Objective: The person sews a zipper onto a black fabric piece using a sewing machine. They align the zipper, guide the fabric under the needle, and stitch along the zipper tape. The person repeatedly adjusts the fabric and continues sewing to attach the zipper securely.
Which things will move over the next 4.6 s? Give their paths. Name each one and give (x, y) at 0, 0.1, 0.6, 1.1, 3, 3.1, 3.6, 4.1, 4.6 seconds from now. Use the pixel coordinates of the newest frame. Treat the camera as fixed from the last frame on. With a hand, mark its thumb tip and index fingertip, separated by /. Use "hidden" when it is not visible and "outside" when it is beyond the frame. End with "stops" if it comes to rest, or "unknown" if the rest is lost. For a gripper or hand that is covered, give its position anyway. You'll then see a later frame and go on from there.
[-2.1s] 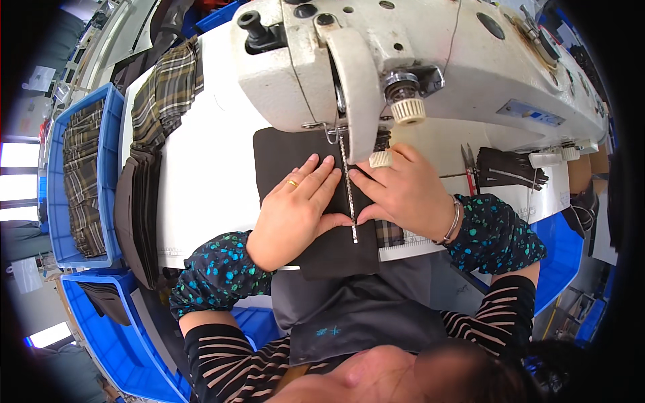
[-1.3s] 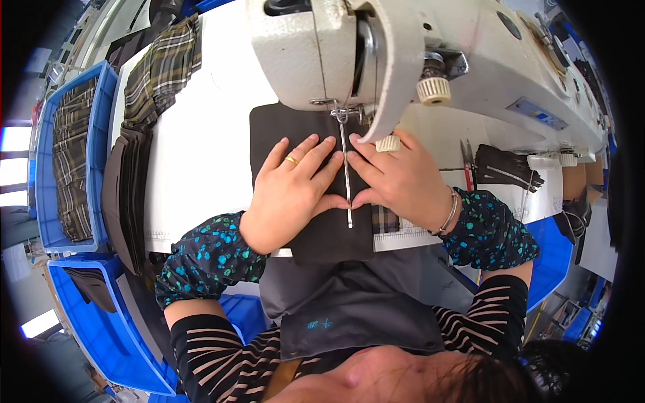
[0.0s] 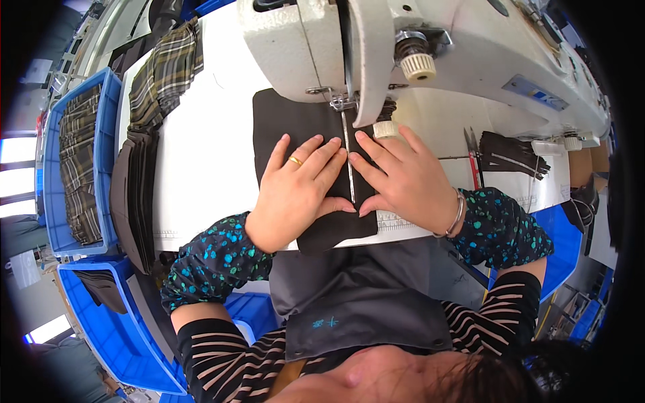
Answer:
black fabric piece with zipper and plaid lining: (324, 166) (324, 160) (324, 139) (325, 137) (316, 115) stops
left hand: (343, 207)/(342, 151) (343, 198)/(339, 142) (341, 175)/(335, 123) (343, 174)/(336, 126) (334, 182)/(340, 140) (329, 180)/(339, 141) (329, 144)/(335, 128) (329, 158)/(344, 141) (324, 142)/(335, 129)
right hand: (367, 211)/(356, 156) (365, 202)/(355, 148) (362, 182)/(370, 144) (363, 181)/(368, 144) (365, 181)/(367, 143) (365, 180)/(370, 146) (374, 161)/(370, 154) (375, 165)/(374, 159) (376, 161)/(367, 145)

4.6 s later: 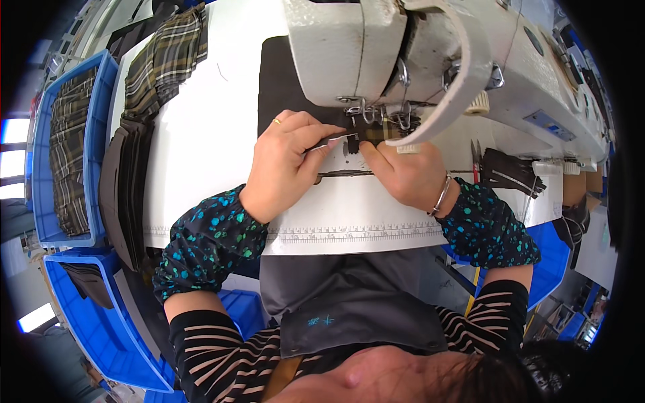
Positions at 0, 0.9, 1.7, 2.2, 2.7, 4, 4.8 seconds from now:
left hand: (326, 143)/(338, 130) (327, 169)/(349, 150) (328, 172)/(349, 150) (332, 172)/(351, 149) (337, 172)/(349, 149) (324, 183)/(346, 140) (321, 165)/(347, 128)
right hand: (375, 165)/(367, 149) (382, 175)/(381, 170) (378, 180)/(378, 173) (377, 182)/(379, 179) (375, 170)/(366, 154) (368, 173)/(363, 153) (371, 159)/(363, 142)

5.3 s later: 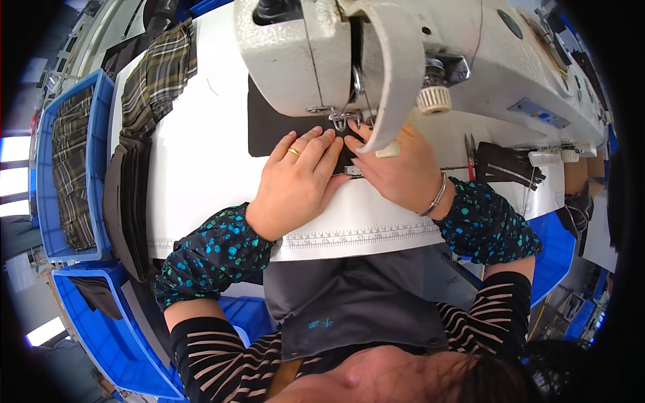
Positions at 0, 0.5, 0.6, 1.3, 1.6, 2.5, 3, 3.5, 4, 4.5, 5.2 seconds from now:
black fabric piece with zipper and plaid lining: (304, 119) (302, 118) (302, 118) (301, 118) (302, 118) (340, 123) (405, 125) (404, 127) (393, 120) (422, 135) (421, 141)
left hand: (333, 175)/(339, 138) (339, 167)/(336, 133) (339, 167)/(336, 133) (336, 163)/(337, 132) (336, 161)/(336, 131) (330, 158)/(331, 130) (325, 151)/(327, 129) (364, 167)/(373, 149) (352, 138)/(369, 107) (377, 132)/(388, 115) (353, 159)/(368, 129)
right hand: (360, 164)/(359, 155) (358, 160)/(355, 146) (361, 156)/(358, 142) (358, 156)/(358, 145) (359, 154)/(361, 143) (361, 155)/(373, 151) (364, 153)/(363, 133) unknown

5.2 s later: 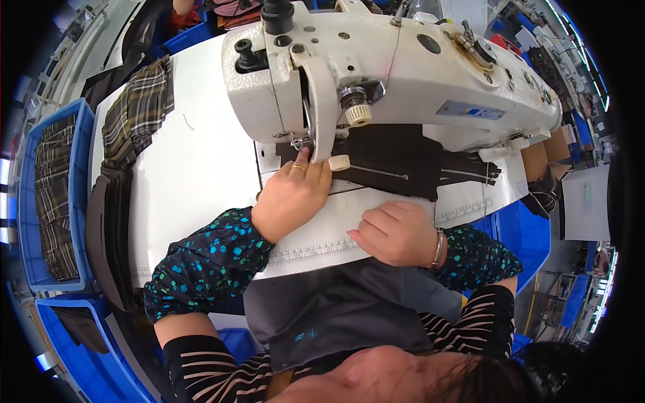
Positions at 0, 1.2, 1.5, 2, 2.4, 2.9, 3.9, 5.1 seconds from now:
black fabric piece with zipper and plaid lining: (371, 158) (321, 137) (320, 140) (317, 141) (314, 144) (317, 142) (322, 146) (326, 142)
left hand: (314, 182)/(324, 154) (266, 146)/(276, 123) (265, 143)/(278, 120) (239, 122)/(249, 102) (285, 179)/(284, 157) (288, 156)/(283, 155) (296, 180)/(294, 158) (303, 176)/(303, 155)
right hand: (366, 234)/(360, 215) (337, 160)/(352, 157) (336, 159)/(328, 148) (334, 157)/(320, 148) (328, 165)/(316, 153) (327, 152)/(321, 145) (351, 179)/(341, 157) (563, 111)/(563, 107)

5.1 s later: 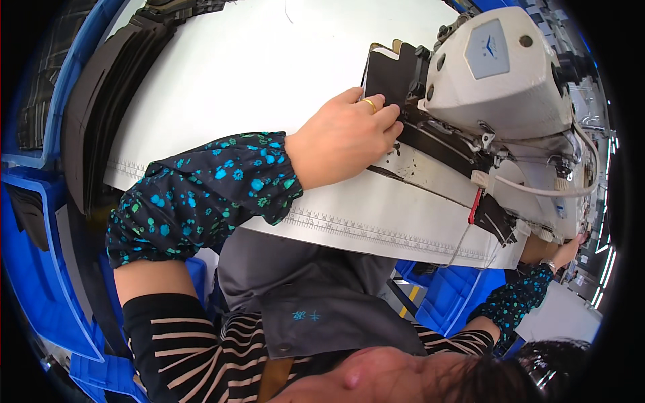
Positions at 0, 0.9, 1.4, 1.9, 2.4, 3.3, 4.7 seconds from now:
black fabric piece with zipper and plaid lining: (423, 129) (426, 136) (433, 134) (430, 132) (431, 131) (438, 137) (398, 195)
left hand: (379, 144)/(392, 124) (376, 145)/(389, 125) (363, 134)/(376, 121) (362, 135)/(373, 122) (365, 136)/(375, 120) (367, 131)/(372, 116) (359, 174)/(377, 124)
right hand: (577, 236)/(577, 233) (558, 239)/(562, 236) (433, 174)/(442, 164) (400, 141)/(405, 129) (398, 139)/(401, 127) (397, 137)/(400, 122) (376, 198)/(390, 149)

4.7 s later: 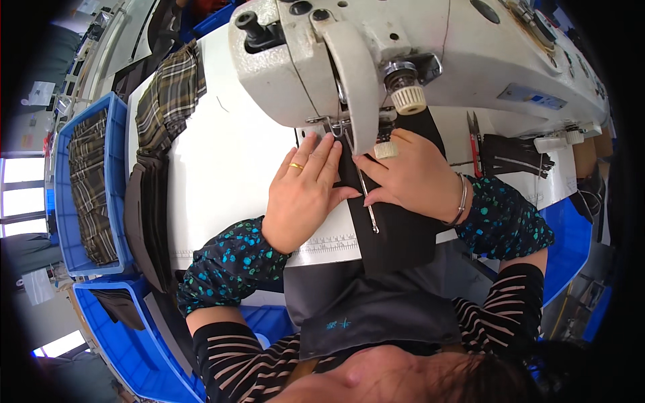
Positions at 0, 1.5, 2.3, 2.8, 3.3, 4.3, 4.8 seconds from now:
black fabric piece with zipper and plaid lining: (391, 193) (390, 191) (393, 176) (387, 174) (391, 170) (389, 179) (389, 181)
left hand: (349, 192)/(336, 146) (347, 189)/(337, 139) (332, 208)/(326, 181) (348, 239)/(355, 228) (364, 242)/(357, 239) (344, 254)/(344, 244) (350, 225)/(347, 180)
right hand: (373, 206)/(358, 159) (376, 202)/(365, 150) (386, 246)/(367, 213) (391, 222)/(372, 203) (468, 135)/(448, 123) (378, 240)/(363, 217) (378, 240)/(363, 214)

